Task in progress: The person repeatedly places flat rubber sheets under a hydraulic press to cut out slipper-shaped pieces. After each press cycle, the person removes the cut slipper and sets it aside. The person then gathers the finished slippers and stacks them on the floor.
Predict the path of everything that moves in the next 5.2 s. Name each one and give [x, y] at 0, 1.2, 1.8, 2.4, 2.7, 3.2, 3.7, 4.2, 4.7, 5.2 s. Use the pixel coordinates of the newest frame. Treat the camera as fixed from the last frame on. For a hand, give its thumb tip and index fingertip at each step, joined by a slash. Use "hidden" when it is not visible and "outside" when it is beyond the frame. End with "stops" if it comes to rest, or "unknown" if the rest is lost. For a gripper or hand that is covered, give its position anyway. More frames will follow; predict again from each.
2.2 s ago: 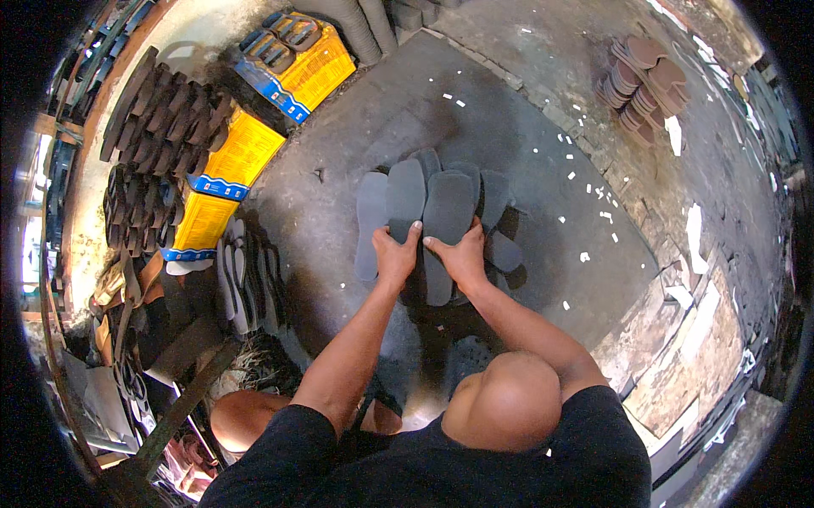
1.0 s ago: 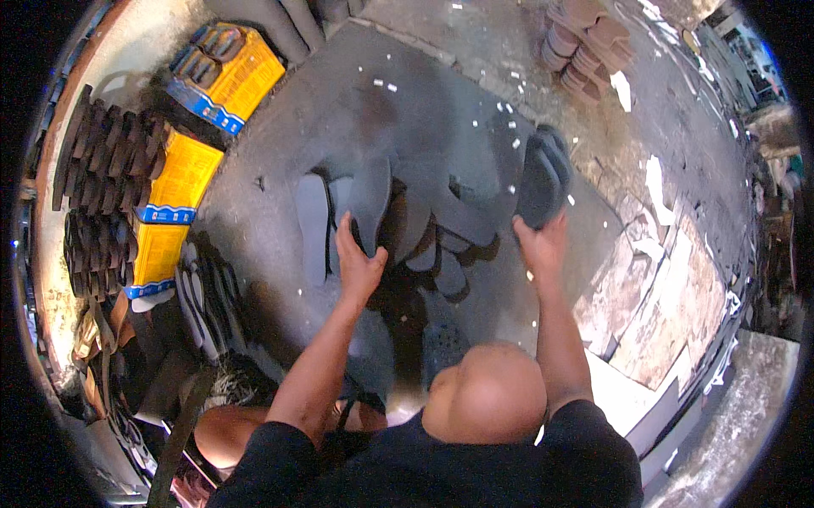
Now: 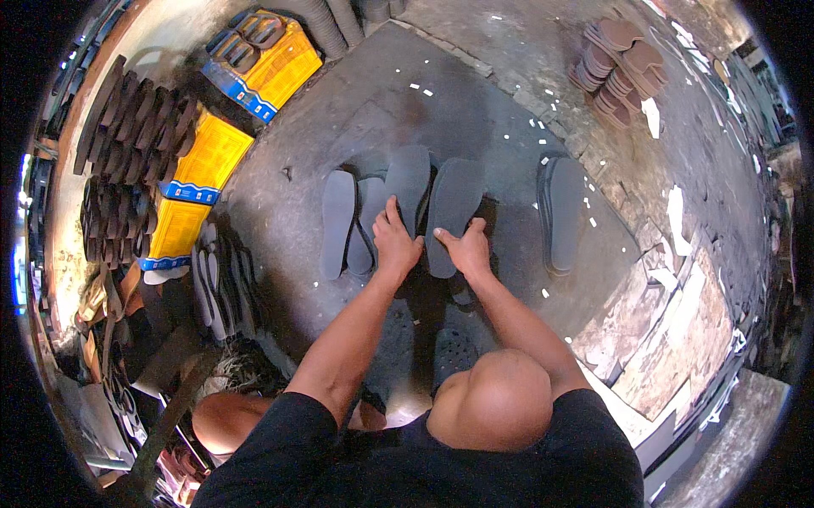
small bunch of dark grey soles: [407, 188] [352, 222] [363, 216] [334, 208] [338, 208] [332, 222] [318, 224] [381, 206] [343, 231] [354, 223]
small bunch of dark grey soles: [453, 210] [473, 179] [502, 189] [435, 197] [474, 175] [479, 217] [481, 218] [426, 211] [478, 202] [500, 207]
left hand: [422, 238]/[390, 197] [336, 219]/[372, 218] [345, 228]/[329, 215] [355, 238]/[314, 220] [346, 238]/[310, 218] [395, 241]/[358, 218] [320, 236]/[306, 227] [397, 229]/[356, 216] [356, 237]/[331, 229] [363, 246]/[327, 227]
right hand: [439, 227]/[466, 225] [466, 209]/[492, 192] [497, 223]/[524, 203] [448, 240]/[469, 193] [481, 214]/[505, 184] [465, 252]/[493, 230] [468, 225]/[473, 222] [407, 230]/[452, 207] [467, 216]/[500, 192] [468, 233]/[513, 198]

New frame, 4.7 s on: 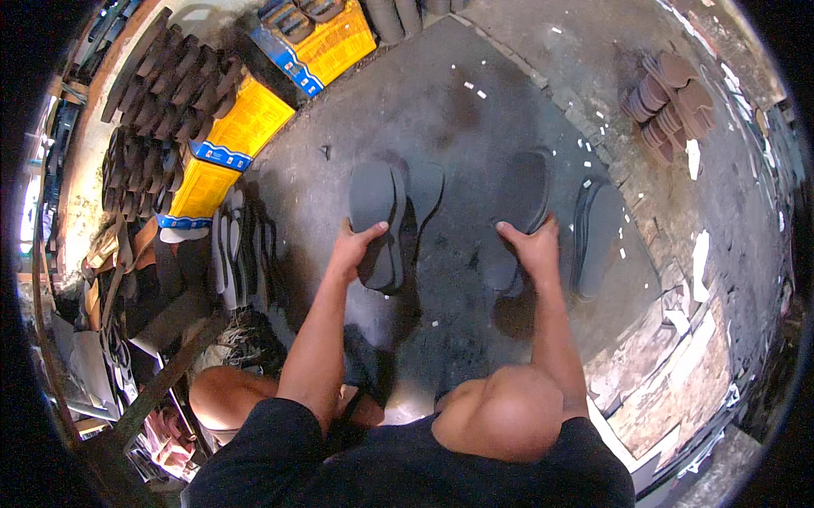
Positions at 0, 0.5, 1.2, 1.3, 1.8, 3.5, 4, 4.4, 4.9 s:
stack of dark grey rubber soles: [596, 236] [596, 236] [596, 236] [596, 236] [596, 236] [596, 236] [596, 236] [621, 242] [559, 220]
small bunch of dark grey soles: [376, 218] [389, 213] [382, 209] [386, 212] [477, 233] [498, 238] [632, 221] hidden hidden
small bunch of dark grey soles: [519, 213] [541, 223] [610, 231] [611, 234] hidden hidden hidden hidden hidden
left hand: [390, 227]/[364, 214] [394, 237]/[361, 211] [393, 230]/[352, 208] [396, 227]/[353, 209] [455, 227]/[458, 221] [452, 228]/[441, 219] [519, 216]/[504, 207] [596, 255]/[572, 243] [533, 233]/[492, 198]
right hand: [506, 225]/[542, 208] [505, 244]/[556, 216] [611, 237]/[610, 238] [610, 238]/[613, 238] [481, 245]/[487, 240] [493, 250]/[506, 234] [643, 232]/[638, 215] [660, 254]/[665, 240] [617, 237]/[606, 225]

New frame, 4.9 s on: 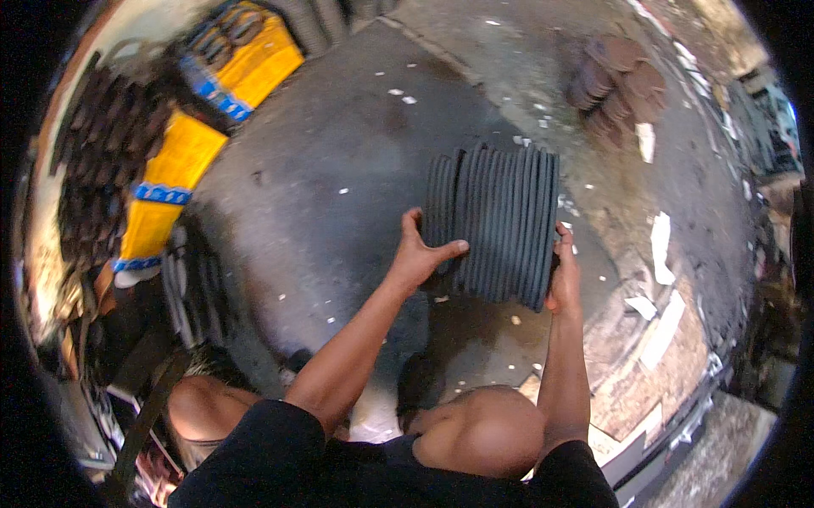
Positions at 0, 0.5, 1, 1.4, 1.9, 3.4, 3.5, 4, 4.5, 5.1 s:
stack of dark grey rubber soles: [493, 225] [389, 246] [376, 239] [385, 253] [392, 260] [387, 255] [383, 252] [386, 255] [393, 257] [380, 237]
dark grey rubber sole: hidden hidden hidden hidden hidden [453, 247] [478, 231] [488, 239] hidden hidden
left hand: [465, 243]/[422, 209] [375, 258]/[336, 232] [371, 269]/[329, 225] [368, 280]/[339, 237] [373, 266]/[331, 242] [429, 288]/[366, 239] [428, 287]/[362, 241] [430, 288]/[366, 240] [378, 265]/[326, 241] [367, 272]/[331, 234]
right hand: [561, 235]/[548, 222] [447, 230]/[451, 226] [425, 271]/[465, 216] [431, 274]/[461, 235] [433, 260]/[461, 248] [451, 256]/[475, 238] [463, 251]/[488, 233] [484, 253]/[510, 244] [431, 260]/[455, 239] [424, 273]/[459, 218]

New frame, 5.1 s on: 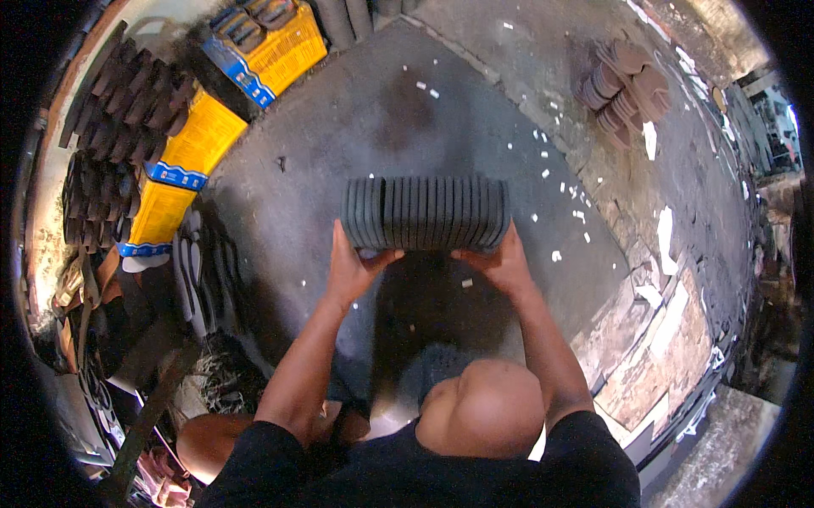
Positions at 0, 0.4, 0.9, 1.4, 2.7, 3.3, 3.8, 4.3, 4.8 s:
stack of dark grey rubber soles: [426, 213] [425, 221] [418, 235] [419, 231] [419, 226] [418, 144] [374, 143] [284, 181] [284, 181]
pile of light grey soles: [206, 276] [206, 276] [206, 276] [206, 276] [206, 276] [206, 276] [206, 276] [216, 266] [275, 296]
left hand: [399, 256]/[364, 218] [399, 257]/[364, 221] [392, 253]/[356, 234] [396, 247]/[357, 223] [394, 248]/[356, 229] [364, 164]/[383, 177] [258, 239]/[225, 216] [210, 257]/[196, 263] [291, 319]/[302, 271]
right hand: [455, 256]/[487, 206] [454, 257]/[487, 211] [448, 240]/[478, 228] [448, 243]/[471, 231] [445, 239]/[476, 223] [420, 131]/[425, 124] [372, 141]/[388, 131] [293, 177]/[295, 136] [297, 265]/[316, 227]

